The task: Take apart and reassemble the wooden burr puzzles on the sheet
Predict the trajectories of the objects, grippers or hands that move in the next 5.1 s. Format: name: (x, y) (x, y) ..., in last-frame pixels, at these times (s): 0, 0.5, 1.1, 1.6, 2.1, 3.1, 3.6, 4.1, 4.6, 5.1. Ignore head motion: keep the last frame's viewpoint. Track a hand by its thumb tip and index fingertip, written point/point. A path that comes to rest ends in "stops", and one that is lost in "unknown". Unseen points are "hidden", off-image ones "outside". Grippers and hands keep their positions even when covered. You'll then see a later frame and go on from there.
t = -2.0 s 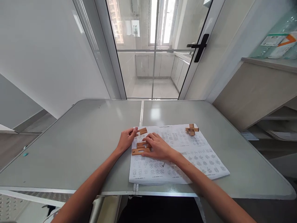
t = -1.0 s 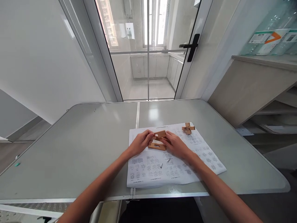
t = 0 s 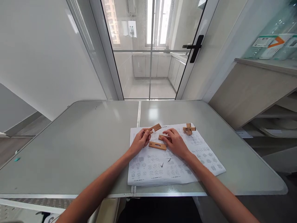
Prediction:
dark notched wooden slat: (154, 129) (154, 129) (159, 131) (159, 132) (159, 133) (158, 134) stops
dark wooden slat with closed slot: (158, 146) (157, 142) (161, 130) (165, 128) (165, 128) (161, 130) (158, 133) (158, 133) (157, 131) (161, 128)
left hand: (150, 130)/(153, 132) (150, 131)/(152, 132) (154, 134)/(155, 136) (154, 135)/(155, 137) (155, 135)/(156, 137) (158, 136)/(159, 139) (160, 137)/(158, 140) (159, 137)/(157, 141) (160, 138)/(156, 142) (161, 139)/(155, 143)
right hand: (163, 137)/(162, 136) (158, 145)/(161, 146) (163, 136)/(160, 131) (165, 135)/(164, 124) (166, 136)/(165, 123) (162, 138)/(160, 127) (162, 139)/(159, 128) (164, 139)/(161, 127) (165, 139)/(163, 126) (167, 136)/(163, 126)

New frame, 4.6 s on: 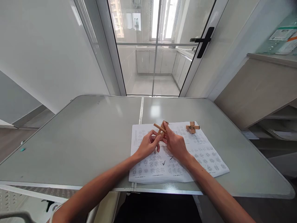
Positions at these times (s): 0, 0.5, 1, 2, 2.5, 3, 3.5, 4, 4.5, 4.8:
dark notched wooden slat: (161, 132) (162, 133) (161, 133) (161, 131) (152, 126) stops
dark wooden slat with closed slot: (160, 128) (163, 125) (162, 127) (156, 131) (152, 126) stops
dark notched wooden slat: (164, 136) (164, 136) (164, 136) (165, 135) (166, 135) (164, 133) (167, 129) (167, 132) (171, 129) (166, 132)
left hand: (162, 135)/(158, 139) (163, 136)/(157, 140) (162, 136)/(159, 140) (160, 133)/(158, 139) (152, 127)/(153, 132) stops
right hand: (167, 136)/(165, 123) (169, 133)/(166, 123) (168, 135)/(163, 125) (164, 138)/(157, 129) (164, 136)/(164, 127) (164, 134)/(165, 136) (169, 130)/(164, 130) (165, 132)/(166, 133) (170, 129)/(169, 129) (168, 131)/(165, 131)

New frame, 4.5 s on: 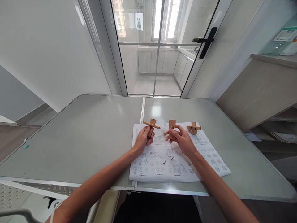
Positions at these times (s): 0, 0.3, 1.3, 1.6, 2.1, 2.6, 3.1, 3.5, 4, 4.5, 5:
dark notched wooden slat: (152, 126) (153, 127) (157, 134) (157, 136) (157, 136) (162, 133) (161, 134) (160, 136) (171, 124) (185, 125) (184, 124)
dark wooden slat with closed slot: (152, 125) (153, 125) (156, 129) (158, 131) (158, 131) (161, 136) (159, 139) (157, 141) (170, 125) (183, 125) (183, 124)
dark notched wooden slat: (172, 129) (168, 131) (162, 133) (160, 132) (161, 132) (158, 132) (156, 135) (155, 136) (170, 124) (185, 122) (184, 123)
left hand: (151, 126)/(153, 130) (152, 126)/(154, 131) (157, 131)/(157, 139) (157, 132)/(158, 142) (156, 130)/(158, 134) (157, 130)/(159, 138) (153, 129)/(159, 131) (148, 128)/(156, 131) (149, 127)/(156, 129) (152, 128)/(156, 131) (159, 134)/(160, 139)
right hand: (171, 129)/(170, 129) (169, 130)/(166, 130) (167, 136)/(164, 133) (165, 137)/(162, 139) (165, 137)/(162, 138) (163, 137)/(161, 140) (162, 139)/(160, 142) (159, 142)/(159, 146) (172, 128)/(170, 134) (182, 123)/(182, 126) (171, 130)/(171, 132)

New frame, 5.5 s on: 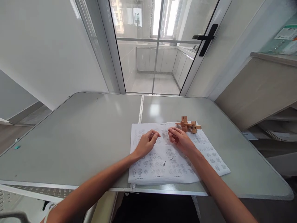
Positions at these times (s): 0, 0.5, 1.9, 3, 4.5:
light wooden burr puzzle block: (194, 127) (194, 127) (194, 127) (203, 123) (159, 130)
left hand: (159, 134)/(159, 139) (158, 132)/(158, 138) (158, 131)/(158, 136) (158, 131)/(158, 136) (160, 132)/(162, 129)
right hand: (170, 129)/(170, 132) (182, 123)/(186, 136) (205, 121)/(199, 124) (211, 121)/(208, 126) (167, 126)/(164, 125)

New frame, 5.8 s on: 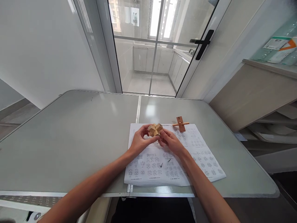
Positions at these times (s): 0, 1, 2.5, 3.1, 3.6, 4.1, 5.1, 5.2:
light wooden burr puzzle block: (155, 130) (156, 133) (148, 124) (152, 126) (149, 125) (147, 126) (150, 133) (150, 134)
light wooden burr puzzle block: hidden (157, 134) (154, 137) (154, 141) (154, 141) (154, 141) (151, 140) (149, 139)
light wooden burr puzzle block: hidden hidden (150, 126) (154, 128) (161, 123) (156, 135) (153, 136) (153, 136)
left hand: (159, 137)/(154, 126) (159, 140)/(158, 130) (145, 124)/(150, 127) (155, 131)/(154, 125) (153, 129)/(148, 122) (152, 129)/(146, 123) (157, 144)/(153, 127) (157, 140)/(153, 129)
right hand: (161, 131)/(160, 138) (158, 138)/(157, 144) (153, 139)/(153, 136) (156, 133)/(153, 133) (164, 126)/(162, 132) (157, 137)/(157, 134) (157, 132)/(154, 136) (158, 131)/(155, 134)

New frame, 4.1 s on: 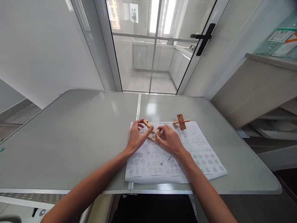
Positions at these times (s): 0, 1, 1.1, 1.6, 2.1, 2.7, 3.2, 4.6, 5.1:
dark notched wooden slat: (181, 122) (181, 122) (181, 122) (181, 122) (181, 122) (181, 122) (181, 122) (160, 126) (158, 135)
dark wooden slat with closed slot: (181, 122) (181, 122) (181, 122) (181, 122) (181, 122) (181, 122) (181, 122) (160, 126) (159, 137)
dark notched wooden slat: (181, 122) (181, 122) (181, 122) (181, 122) (181, 122) (181, 122) (181, 122) (161, 125) (159, 134)
light wooden burr puzzle block: (147, 124) (150, 131) (150, 132) (146, 131) (142, 130) stops
light wooden burr puzzle block: (153, 139) (151, 138) (149, 137) (145, 135) (140, 132) stops
light wooden burr puzzle block: (156, 133) (154, 134) (153, 134) (149, 131) (145, 128) stops
left hand: (152, 127)/(145, 121) (157, 142)/(153, 125) (157, 138)/(153, 127) (154, 135)/(157, 127) (160, 148)/(164, 143) (160, 148)/(164, 143) (160, 148)/(164, 143) (156, 134)/(148, 119) (161, 148)/(159, 126)
right hand: (157, 135)/(157, 131) (157, 130)/(154, 134) (158, 129)/(155, 132) (158, 132)/(155, 134) (157, 133)/(156, 136) (157, 133)/(156, 136) (157, 133)/(156, 136) (165, 129)/(171, 137) (164, 136)/(171, 142)

